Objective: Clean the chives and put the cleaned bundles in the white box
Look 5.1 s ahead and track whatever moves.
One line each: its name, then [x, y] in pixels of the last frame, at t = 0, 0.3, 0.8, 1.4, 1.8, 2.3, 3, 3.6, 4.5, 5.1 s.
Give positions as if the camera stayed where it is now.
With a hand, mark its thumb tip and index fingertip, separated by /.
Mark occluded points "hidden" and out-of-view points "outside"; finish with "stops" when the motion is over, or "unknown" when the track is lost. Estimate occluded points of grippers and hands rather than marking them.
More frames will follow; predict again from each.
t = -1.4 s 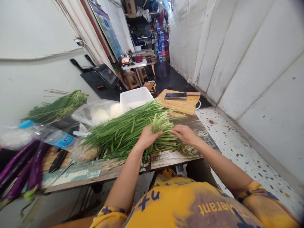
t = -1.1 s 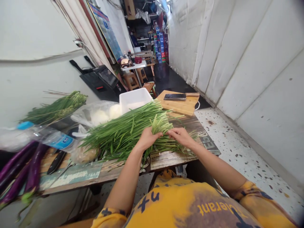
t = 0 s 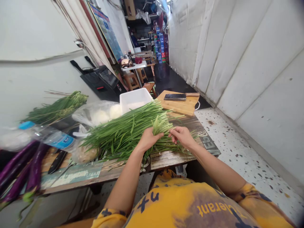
right hand: [168, 130]/[170, 136] [170, 133]/[169, 134] [174, 130]/[171, 129] [173, 131]/[177, 137] [172, 145]/[177, 143] [176, 134]/[177, 138] [176, 130]/[177, 134] [171, 135]/[172, 132] [169, 129]/[171, 132] [179, 128]/[184, 133]

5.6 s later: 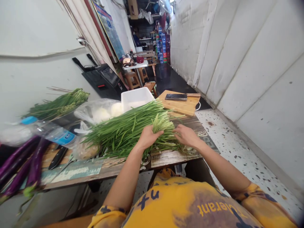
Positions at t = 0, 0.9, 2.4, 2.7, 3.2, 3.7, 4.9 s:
handful of green chives: [157, 127] [152, 123] [158, 127] [157, 126] [157, 126] [162, 131] [161, 130]
left hand: [163, 132]/[163, 128] [160, 126]/[159, 123] [165, 132]/[164, 132] [165, 132]/[164, 130] [164, 131]/[163, 130] [167, 137]/[168, 135] [167, 137]/[167, 135]
right hand: [174, 134]/[175, 135] [177, 127]/[175, 126] [169, 132]/[168, 132] [179, 122]/[182, 127] [177, 139]/[176, 143] [173, 142]/[172, 144] [174, 131]/[175, 133]

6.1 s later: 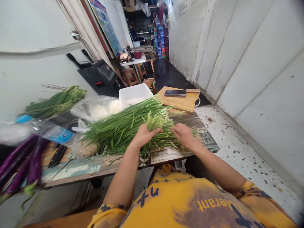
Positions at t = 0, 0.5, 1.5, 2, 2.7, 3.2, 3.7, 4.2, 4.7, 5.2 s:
handful of green chives: [152, 125] [151, 124] [159, 126] [158, 122] [162, 128] [160, 125] [161, 125] [156, 123] [162, 125] [157, 123]
left hand: [161, 128]/[161, 130] [162, 128]/[160, 124] [166, 132]/[165, 128] [164, 128]/[163, 129] [167, 137]/[168, 131] [167, 132]/[167, 128] [166, 133]/[164, 134] [164, 129]/[162, 129] [166, 132]/[166, 132] [164, 130]/[163, 128]
right hand: [173, 129]/[173, 130] [173, 137]/[176, 138] [179, 125]/[182, 127] [172, 132]/[172, 132] [173, 131]/[177, 134] [173, 126]/[175, 129] [176, 125]/[175, 127] [174, 129]/[176, 131] [175, 128]/[176, 131] [179, 122]/[181, 128]

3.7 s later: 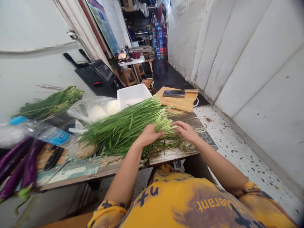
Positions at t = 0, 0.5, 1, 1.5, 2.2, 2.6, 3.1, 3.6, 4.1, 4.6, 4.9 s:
handful of green chives: [159, 126] [155, 124] [161, 126] [156, 124] [161, 126] [156, 123] [159, 124] [158, 125] [157, 125] [157, 122] [155, 121]
left hand: [165, 134]/[163, 135] [162, 130]/[161, 130] [165, 133]/[165, 133] [163, 130]/[162, 129] [165, 133]/[166, 131] [162, 130]/[161, 130] [164, 131]/[165, 127] [164, 132]/[164, 127] [164, 132]/[165, 127] [164, 129]/[163, 125] [163, 127]/[162, 123]
right hand: [175, 126]/[174, 128] [172, 130]/[174, 132] [174, 129]/[174, 132] [177, 123]/[179, 128] [171, 129]/[172, 131] [173, 131]/[175, 135] [176, 130]/[175, 130] [176, 127]/[174, 128] [169, 128]/[168, 131] [169, 132]/[169, 131] [170, 127]/[170, 130]

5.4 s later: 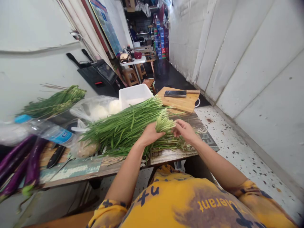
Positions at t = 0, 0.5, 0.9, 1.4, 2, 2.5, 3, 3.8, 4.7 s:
right hand: [173, 124]/[173, 127] [185, 124]/[179, 118] [172, 128]/[171, 129] [170, 126]/[168, 126] [180, 117]/[180, 119] [174, 128]/[175, 130] [174, 126]/[174, 130] [172, 127]/[171, 132] [171, 137]/[171, 138]

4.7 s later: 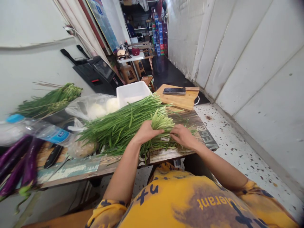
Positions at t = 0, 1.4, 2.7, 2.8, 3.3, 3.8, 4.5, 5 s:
handful of green chives: [157, 123] [161, 124] [159, 122] [159, 123] [161, 125] [161, 125] [158, 122] [163, 127]
left hand: [165, 131]/[164, 124] [166, 132]/[167, 127] [166, 130]/[165, 125] [166, 131]/[166, 127] [167, 133]/[168, 129] [167, 133]/[167, 129] [165, 129]/[164, 125] [167, 137]/[170, 132]
right hand: [171, 135]/[170, 136] [171, 131]/[172, 131] [169, 140]/[171, 141] [169, 138]/[169, 139] [170, 133]/[169, 132] [178, 128]/[181, 130] [171, 142]/[174, 142] [170, 134]/[172, 136]

